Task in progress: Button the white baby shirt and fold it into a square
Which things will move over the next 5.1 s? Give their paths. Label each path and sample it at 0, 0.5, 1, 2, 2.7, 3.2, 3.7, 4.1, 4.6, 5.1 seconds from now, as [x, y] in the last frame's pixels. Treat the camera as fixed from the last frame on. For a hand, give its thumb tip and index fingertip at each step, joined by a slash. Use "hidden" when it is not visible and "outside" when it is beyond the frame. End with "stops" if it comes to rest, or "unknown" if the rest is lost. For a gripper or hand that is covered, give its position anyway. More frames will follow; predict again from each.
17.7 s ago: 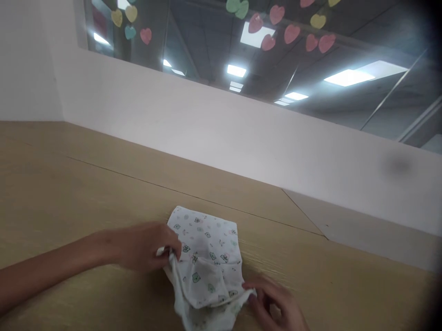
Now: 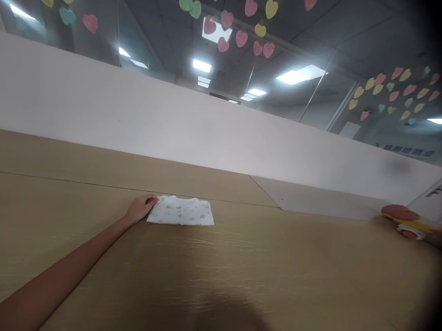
white patterned baby shirt: [181, 211] [182, 211] [181, 206] [183, 244] [181, 247] stops
left hand: [157, 199]/[158, 201] [161, 200]/[164, 195] [161, 188]/[161, 189] [145, 209]/[145, 207] [112, 200]/[100, 198] [155, 197]/[152, 200] [176, 212]/[176, 217] [179, 214]/[180, 212] [179, 211]/[181, 212] [178, 210]/[180, 212]

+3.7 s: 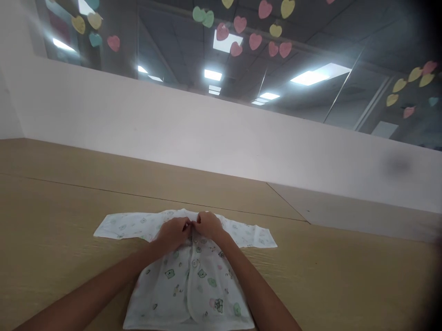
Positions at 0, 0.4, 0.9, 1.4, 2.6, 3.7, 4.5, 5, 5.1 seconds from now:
left hand: [189, 224]/[188, 230] [191, 226]/[193, 224] [191, 223]/[193, 223] [191, 222]/[192, 224] [193, 239]/[195, 227] [191, 251]/[195, 239] [187, 261]/[189, 251] [190, 255]/[190, 249] [191, 242]/[190, 239]
right hand: [196, 221]/[199, 224] [198, 224]/[194, 224] [198, 225]/[196, 221] [198, 224]/[197, 218] [200, 242]/[199, 244] [199, 258]/[205, 264] [201, 265]/[198, 270] [201, 261]/[200, 262] [201, 245]/[202, 247]

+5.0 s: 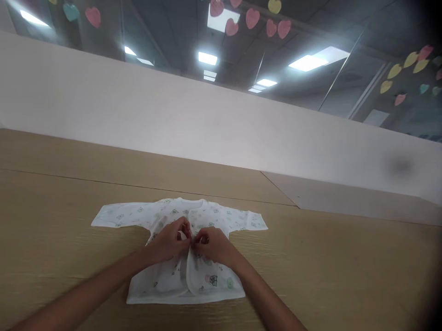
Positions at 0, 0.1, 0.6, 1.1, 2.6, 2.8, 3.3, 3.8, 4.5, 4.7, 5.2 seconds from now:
left hand: [187, 239]/[187, 234] [188, 228]/[187, 225] [183, 208]/[187, 205] [189, 211]/[192, 211] [186, 211]/[189, 207] [190, 214]/[188, 217] [191, 227]/[193, 225] [195, 221]/[191, 217] [189, 242]/[187, 240] [190, 250]/[191, 249] [191, 244]/[191, 236]
right hand: [198, 244]/[197, 244] [198, 230]/[198, 232] [195, 213]/[195, 209] [195, 211]/[195, 213] [192, 214]/[196, 218] [194, 225]/[203, 226] [199, 226]/[196, 227] [196, 227]/[196, 228] [196, 234]/[203, 237] [201, 249]/[205, 246] [202, 243]/[201, 245]

